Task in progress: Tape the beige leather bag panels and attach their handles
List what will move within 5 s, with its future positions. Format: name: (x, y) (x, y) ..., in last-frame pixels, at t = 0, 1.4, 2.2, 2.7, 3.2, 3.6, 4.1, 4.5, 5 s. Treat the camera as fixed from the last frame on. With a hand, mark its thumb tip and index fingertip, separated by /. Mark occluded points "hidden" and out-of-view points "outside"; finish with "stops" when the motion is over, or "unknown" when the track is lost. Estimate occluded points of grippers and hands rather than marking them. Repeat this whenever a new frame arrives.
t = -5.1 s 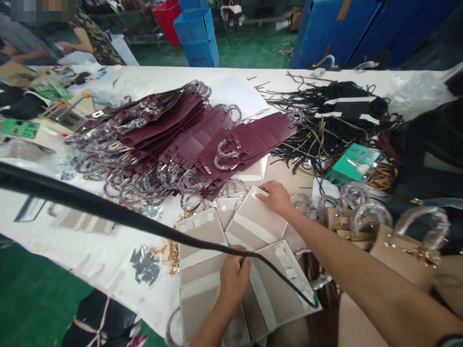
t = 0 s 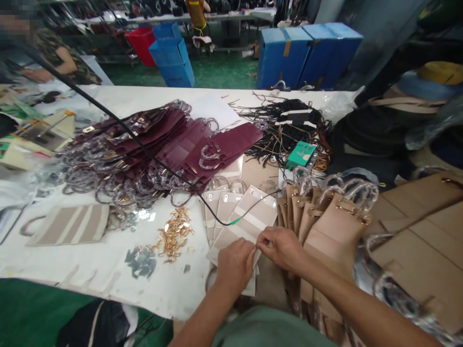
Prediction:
strip of white tape: (253, 265) (219, 292) (220, 273) (220, 274) (224, 269) (232, 260) (230, 255) (223, 275) (224, 271)
left hand: (253, 249)/(255, 255) (228, 254)/(229, 256) (232, 241)/(232, 243) (231, 243)/(231, 241) (236, 245)/(235, 236) (236, 247)/(236, 250) (235, 243)/(235, 248) (229, 241)/(232, 242) (227, 246)/(230, 239)
right hand: (261, 244)/(260, 250) (242, 213)/(241, 215) (236, 199)/(238, 201) (240, 193)/(242, 196) (239, 240)/(236, 242) (242, 242)/(241, 245) (240, 238)/(239, 242) (232, 194)/(233, 198) (230, 195)/(233, 193)

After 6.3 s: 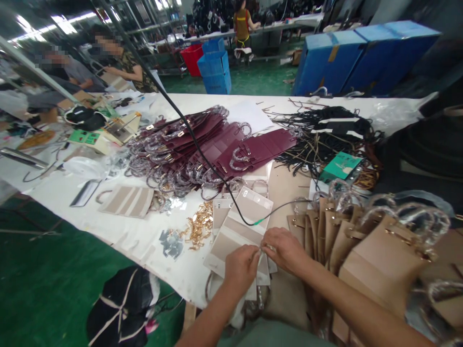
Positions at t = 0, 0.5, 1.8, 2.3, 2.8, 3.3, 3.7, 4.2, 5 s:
strip of white tape: (260, 268) (241, 271) (240, 280) (251, 292) (248, 286) (244, 280) (241, 277) (240, 279) (250, 340)
beige bag panel with white stripes: (239, 234) (239, 234) (262, 262) (263, 257) stops
left hand: (259, 253)/(261, 255) (245, 248)/(249, 250) (248, 257)/(248, 251) (258, 281)/(257, 265) (250, 273)/(252, 281) (247, 254)/(247, 260) (243, 252)/(244, 255) (244, 259)/(242, 251) (252, 304)/(254, 306)
right hand: (264, 247)/(264, 250) (257, 194)/(256, 198) (275, 243)/(270, 231) (263, 274)/(260, 274) (258, 267)/(261, 272) (247, 203)/(250, 208) (247, 202)/(253, 200) (254, 208)/(257, 197) (253, 308)/(247, 296)

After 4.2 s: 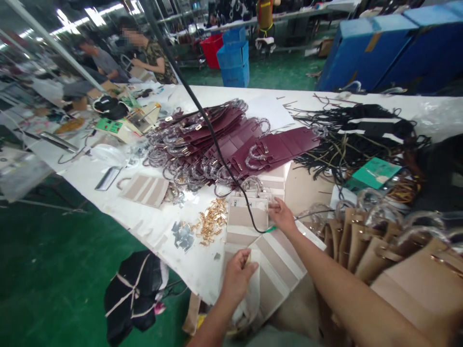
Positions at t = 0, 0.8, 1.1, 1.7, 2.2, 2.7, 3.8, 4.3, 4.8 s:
strip of white tape: (253, 284) outside (258, 332) (248, 285) (242, 284) (244, 288) hidden hidden (237, 278)
left hand: (258, 264)/(256, 254) (268, 316)/(270, 318) (263, 306)/(266, 302) (252, 259)/(256, 265) (247, 255)/(248, 260) (249, 268)/(249, 265) unknown
right hand: (270, 210)/(274, 198) (272, 324)/(265, 309) (268, 301)/(267, 303) (274, 222)/(275, 226) (247, 203)/(249, 203) (249, 202)/(254, 197) unknown

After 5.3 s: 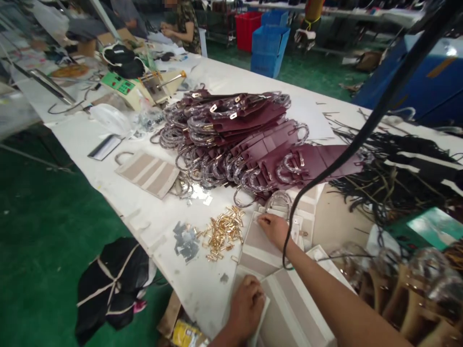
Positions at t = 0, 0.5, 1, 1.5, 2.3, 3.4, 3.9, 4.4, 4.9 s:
strip of white tape: (262, 313) (261, 327) outside outside (276, 331) outside (291, 343) (271, 331) outside
beige bag panel with white stripes: (259, 253) (260, 255) (235, 259) stops
left hand: (262, 298)/(264, 303) (263, 308)/(264, 312) (272, 334)/(270, 314) (292, 342)/(291, 343) (280, 299)/(278, 304) (300, 344)/(296, 335) (295, 313)/(293, 320) (278, 297)/(274, 297) (282, 321)/(273, 328)
right hand: (260, 221)/(259, 223) (264, 221)/(266, 212) (288, 237)/(282, 231) (301, 335)/(297, 341) (299, 220)/(299, 222) (307, 335)/(299, 329) (309, 251)/(305, 255) (284, 217)/(285, 211) (299, 256)/(294, 248)

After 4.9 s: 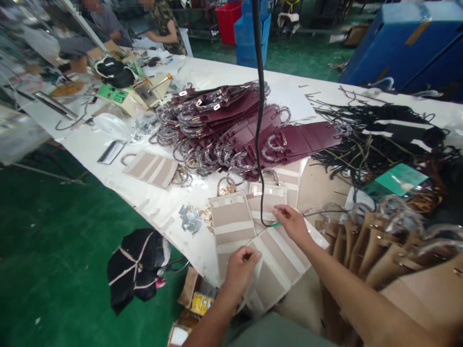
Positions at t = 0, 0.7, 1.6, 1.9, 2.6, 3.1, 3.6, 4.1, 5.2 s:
strip of white tape: (253, 280) (270, 276) (257, 256) (255, 257) (252, 269) (260, 276) (277, 279) (282, 280) (267, 252)
beige bag panel with white stripes: (265, 204) (265, 204) (265, 204) (265, 204) (261, 205) (241, 213) stops
left hand: (260, 253)/(256, 261) (277, 267)/(272, 266) (261, 248)/(261, 254) (259, 248)/(259, 253) (253, 261)/(254, 264) (263, 266)/(259, 270) (284, 267)/(277, 274) (286, 275)/(283, 276) (268, 251)/(271, 250)
right hand: (276, 211)/(274, 208) (282, 260)/(279, 254) (261, 186)/(260, 189) (255, 188)/(256, 183) (275, 188)/(273, 188) (262, 201)/(261, 193) (287, 276)/(281, 271) (290, 273)/(284, 265) (278, 185)/(277, 185)

